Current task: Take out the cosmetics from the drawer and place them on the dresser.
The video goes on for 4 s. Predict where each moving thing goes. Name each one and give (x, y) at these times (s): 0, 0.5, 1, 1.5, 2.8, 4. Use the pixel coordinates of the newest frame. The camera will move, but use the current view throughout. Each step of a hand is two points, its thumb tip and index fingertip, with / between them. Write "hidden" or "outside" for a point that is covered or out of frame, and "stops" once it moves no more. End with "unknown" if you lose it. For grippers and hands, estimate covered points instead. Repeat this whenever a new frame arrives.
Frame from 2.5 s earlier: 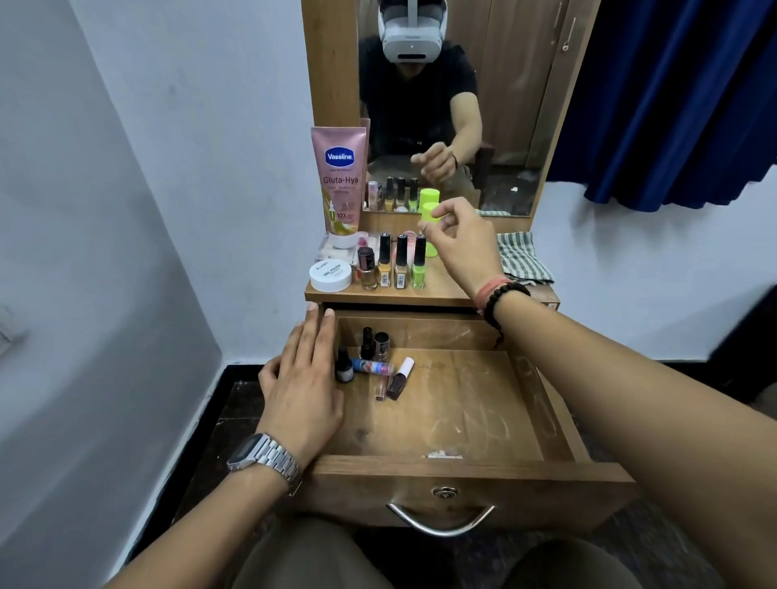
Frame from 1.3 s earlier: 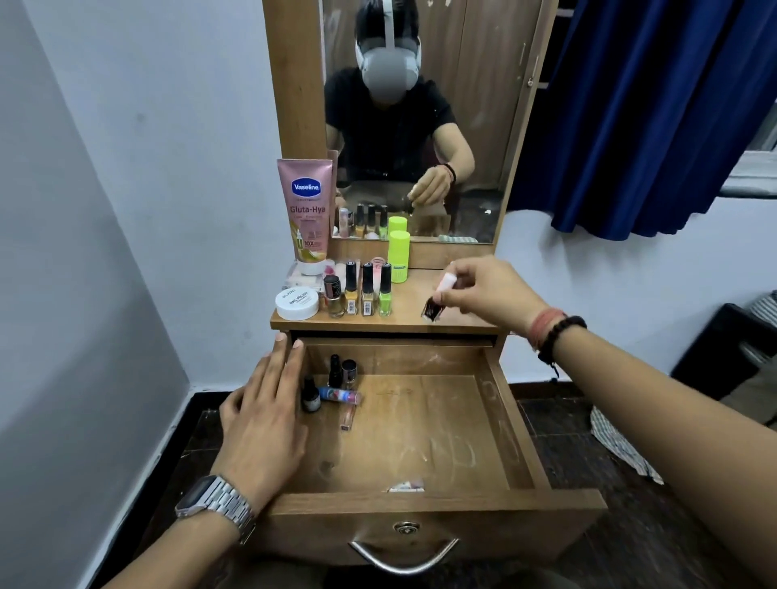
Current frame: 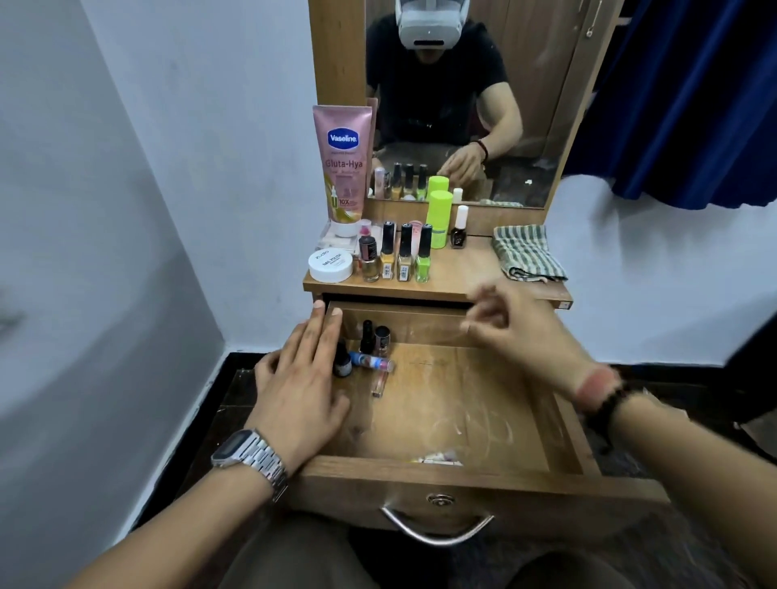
black nail polish with pale label: (342, 359) (351, 359) (360, 359) (465, 226) (439, 236) (439, 236)
yellow and pink lip balm: (439, 458) (439, 458) (439, 458) (439, 458) (439, 458) (458, 425)
left hand: (348, 391)/(334, 303) (346, 355)/(358, 328) (367, 353)/(367, 347) (472, 207)/(475, 202) (482, 287)/(479, 293) (456, 429)/(458, 413)
right hand: (460, 324)/(468, 300) (464, 426)/(470, 411) (459, 425)/(463, 418) (467, 431)/(461, 421) (475, 442)/(468, 435) (497, 414)/(497, 408)

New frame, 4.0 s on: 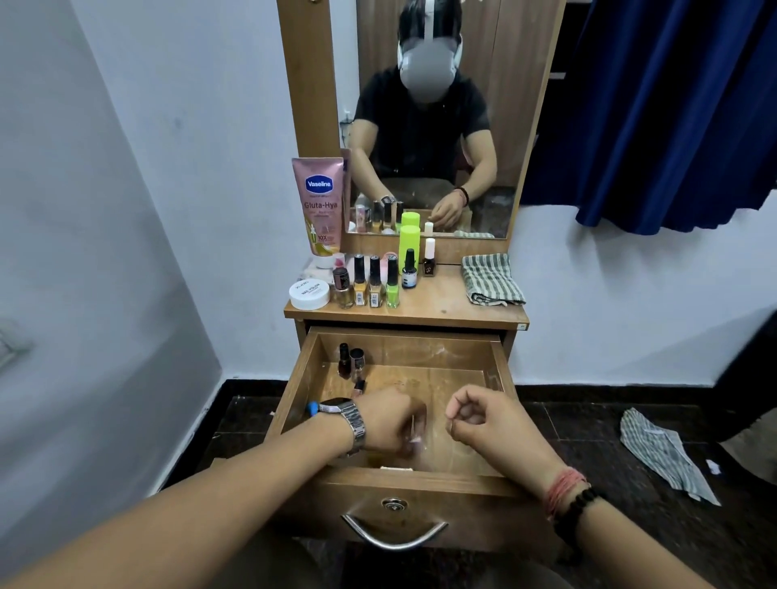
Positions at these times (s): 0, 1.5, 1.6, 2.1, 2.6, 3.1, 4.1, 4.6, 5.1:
yellow and pink lip balm: (416, 440) (412, 268) (411, 268) stops
blue lip balm: (314, 408) (314, 408) (314, 408) (314, 408) (329, 422) (366, 388) (426, 307) (428, 259) (424, 268)
left hand: (416, 443)/(420, 429) (387, 405)/(393, 387) (385, 405)/(391, 388) (341, 382)/(353, 373) (335, 411)/(334, 402) (371, 397)/(374, 379) (405, 378)/(406, 358) (406, 417)/(414, 408) (404, 417)/(412, 407)
right hand: (450, 428)/(448, 422) (409, 283)/(412, 288) (409, 284)/(412, 291) (415, 294)/(422, 282) (422, 371)/(420, 353) (407, 415)/(403, 386) (428, 314)/(431, 298) (433, 267)/(434, 260) (425, 281)/(427, 276)

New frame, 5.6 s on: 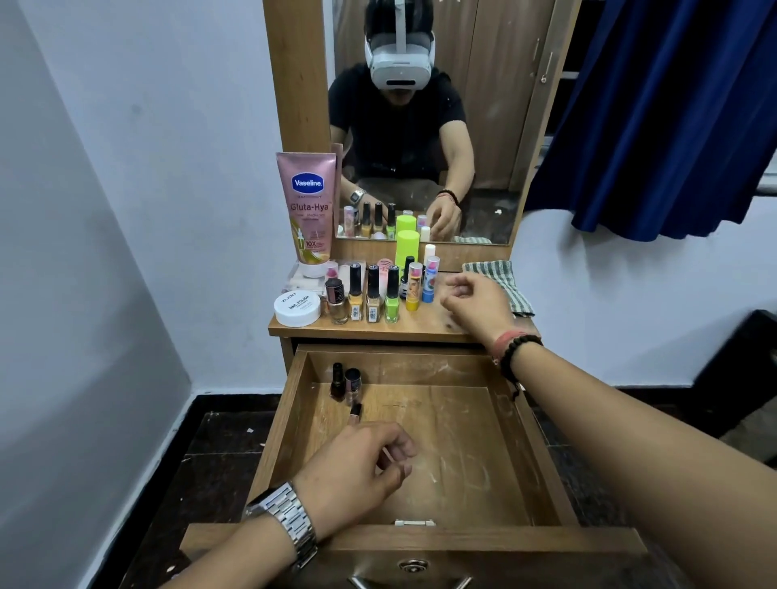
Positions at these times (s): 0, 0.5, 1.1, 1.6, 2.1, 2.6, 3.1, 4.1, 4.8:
peach lip gloss with black cap: (354, 414) (366, 420) (379, 426) (429, 388) (420, 367) (433, 298) (411, 302) stops
dark red nail polish with black cap: (338, 381) (338, 381) (338, 381) (338, 381) hidden hidden hidden (413, 367) (431, 304)
left hand: (416, 459)/(423, 447) (354, 405)/(361, 394) (376, 429)/(381, 407) (438, 399)/(429, 368) (414, 374)/(409, 362) (355, 387)/(355, 375) (336, 378)/(340, 359) (410, 353)/(410, 339) (362, 385)/(364, 364)
right hand: (450, 299)/(445, 283) (458, 486)/(447, 464) (459, 463)/(464, 400) (416, 422)/(424, 388) (427, 387)/(425, 374) (428, 296)/(440, 269) (411, 314)/(423, 290) (404, 391)/(405, 374) (422, 313)/(430, 300)

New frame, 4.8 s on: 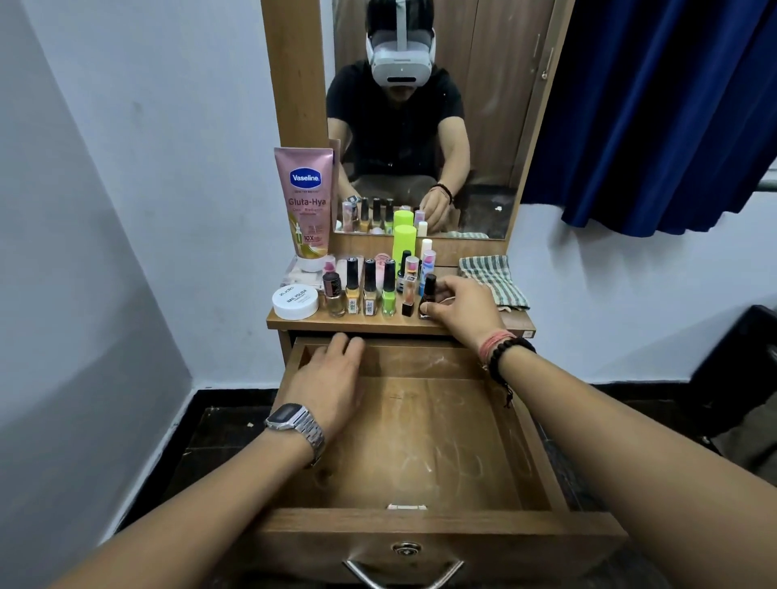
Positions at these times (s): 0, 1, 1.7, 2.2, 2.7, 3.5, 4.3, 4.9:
mauve nail polish with wide cap: hidden hidden (465, 323) (451, 284) (444, 288) stops
wooden drawer with metal handle: (407, 447) (407, 447) (407, 447) (407, 447) (407, 447) (405, 453) (404, 398) (402, 379)
left hand: (359, 377)/(361, 356) (356, 381)/(363, 376) (447, 399)/(440, 382) (434, 470)/(427, 450) (423, 469)/(419, 454) (361, 539)/(359, 506) (368, 408)/(366, 400) (301, 452)/(347, 401)
right hand: (419, 307)/(427, 293) (436, 475)/(446, 486) (452, 335)/(462, 308) (444, 294)/(452, 271) (452, 304)/(461, 273) (497, 523)/(466, 507) (474, 409)/(454, 400) (469, 375)/(463, 376)

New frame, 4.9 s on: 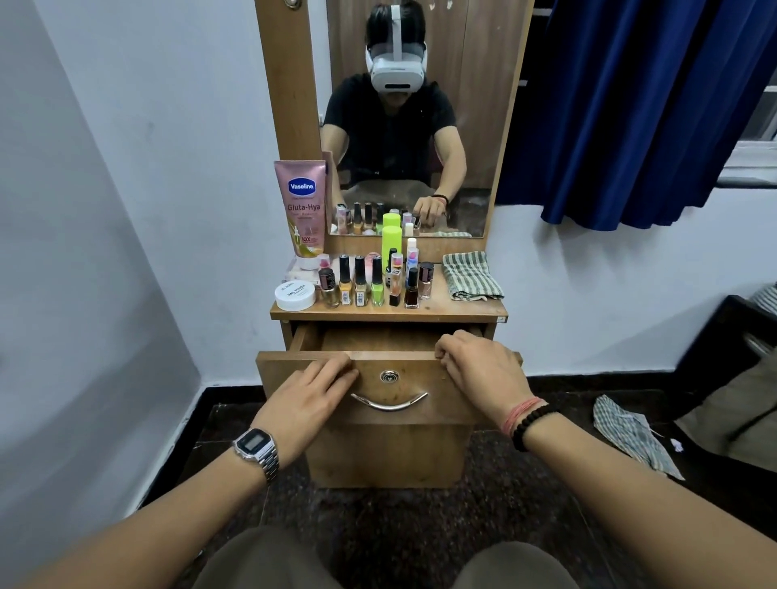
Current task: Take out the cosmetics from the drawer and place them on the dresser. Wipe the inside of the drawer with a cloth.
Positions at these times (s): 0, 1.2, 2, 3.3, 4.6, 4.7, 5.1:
wooden drawer with metal handle: (388, 359) (390, 367) (386, 409) (385, 418) stops
green and white checked cloth: (471, 276) (471, 276) (478, 288) (321, 433) (292, 436) (290, 434) (307, 425)
left hand: (302, 421)/(341, 378) (345, 389)/(341, 378) (329, 465)/(327, 468) (318, 490)/(315, 500) (276, 520)/(252, 492) (276, 519)/(256, 492) (280, 504)/(251, 485)
right hand: (445, 353)/(440, 354) (430, 335)/(441, 341) (502, 262)/(505, 283) (318, 446)/(308, 441) (281, 438)/(274, 435) (280, 440)/(275, 435) (304, 424)/(295, 390)

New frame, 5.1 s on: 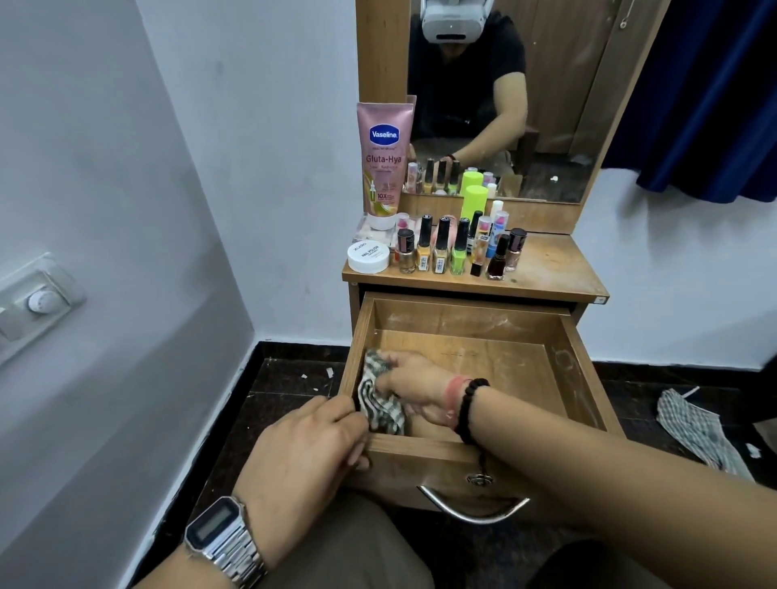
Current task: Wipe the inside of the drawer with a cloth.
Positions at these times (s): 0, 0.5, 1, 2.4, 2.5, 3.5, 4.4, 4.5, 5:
green and white checked cloth: (380, 395) (396, 415) (383, 334) (502, 335) (477, 334) (524, 373) (486, 371) (488, 406) (490, 403)
right hand: (379, 394)/(367, 357) (392, 414)/(383, 419) (405, 341)/(390, 334) (507, 339)/(497, 324) (494, 342)/(478, 326) (533, 375)/(528, 365) (510, 380)/(486, 372) (512, 404)/(491, 394) (520, 362)/(493, 346)

